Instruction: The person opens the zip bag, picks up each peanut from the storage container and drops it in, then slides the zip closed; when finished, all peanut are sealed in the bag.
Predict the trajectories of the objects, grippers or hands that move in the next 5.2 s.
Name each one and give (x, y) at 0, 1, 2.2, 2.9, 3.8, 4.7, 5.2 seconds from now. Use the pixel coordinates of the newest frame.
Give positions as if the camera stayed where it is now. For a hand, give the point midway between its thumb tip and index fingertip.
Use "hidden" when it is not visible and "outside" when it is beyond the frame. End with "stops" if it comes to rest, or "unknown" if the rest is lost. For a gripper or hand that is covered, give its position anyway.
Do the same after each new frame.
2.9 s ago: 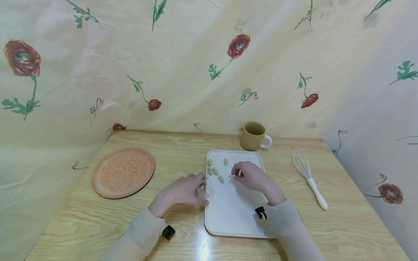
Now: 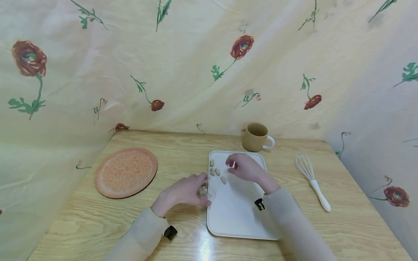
peanut in shell: hidden (228, 162) (226, 173) (216, 186) hidden hidden hidden
right hand: (234, 168) (232, 163) (231, 175) (221, 189) (220, 189) (231, 181) (230, 180)

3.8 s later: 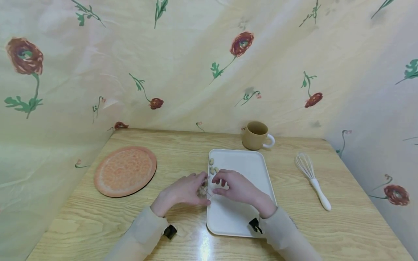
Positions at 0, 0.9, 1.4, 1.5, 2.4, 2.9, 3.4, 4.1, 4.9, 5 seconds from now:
right hand: (220, 188) (231, 180) (229, 179) (229, 180) (230, 180) (230, 180) (226, 186) (223, 185) (226, 182) (227, 181)

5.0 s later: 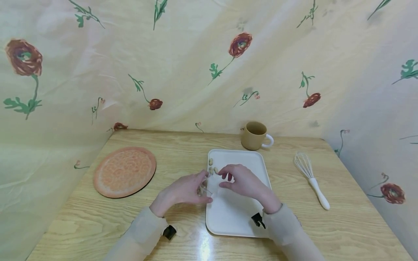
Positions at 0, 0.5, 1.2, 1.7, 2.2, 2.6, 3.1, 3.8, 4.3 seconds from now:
peanut in shell: (216, 170) (216, 170) (216, 170) (216, 170) (217, 170) (220, 169) (224, 174) (218, 183) hidden
right hand: (226, 181) (232, 176) (225, 169) (222, 171) (223, 172) (227, 171) (230, 176) (223, 187) (221, 189)

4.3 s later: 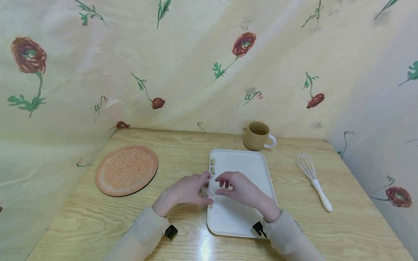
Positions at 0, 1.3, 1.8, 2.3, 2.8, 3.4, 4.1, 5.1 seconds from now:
peanut in shell: (213, 170) (213, 170) (213, 170) (213, 170) (213, 171) (219, 171) (225, 175) (218, 187)
right hand: (223, 189) (227, 176) (222, 169) (219, 171) (219, 172) (225, 173) (230, 178) (224, 189)

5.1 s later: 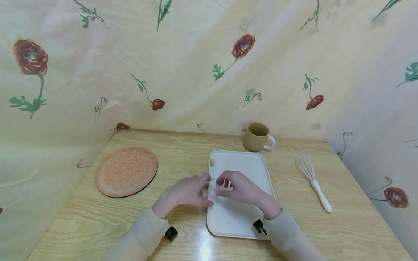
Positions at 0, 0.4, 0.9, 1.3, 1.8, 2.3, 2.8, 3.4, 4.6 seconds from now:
right hand: (223, 190) (221, 192) (222, 191) (222, 192) (222, 190) (224, 176) (224, 166) (220, 163) (220, 164)

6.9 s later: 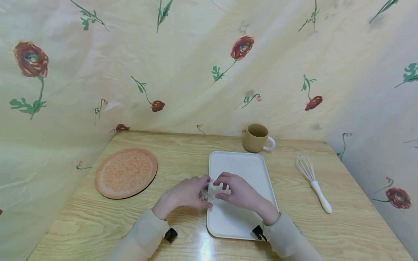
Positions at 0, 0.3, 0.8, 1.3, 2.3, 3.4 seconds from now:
clear plastic zip bag: (205, 194) (205, 193) (205, 192) (204, 190) (197, 196) (196, 190)
left hand: (218, 193) (218, 193) (219, 192) (218, 187) (210, 184) (210, 169)
right hand: (222, 192) (222, 192) (221, 191) (218, 193) (218, 185) (216, 170)

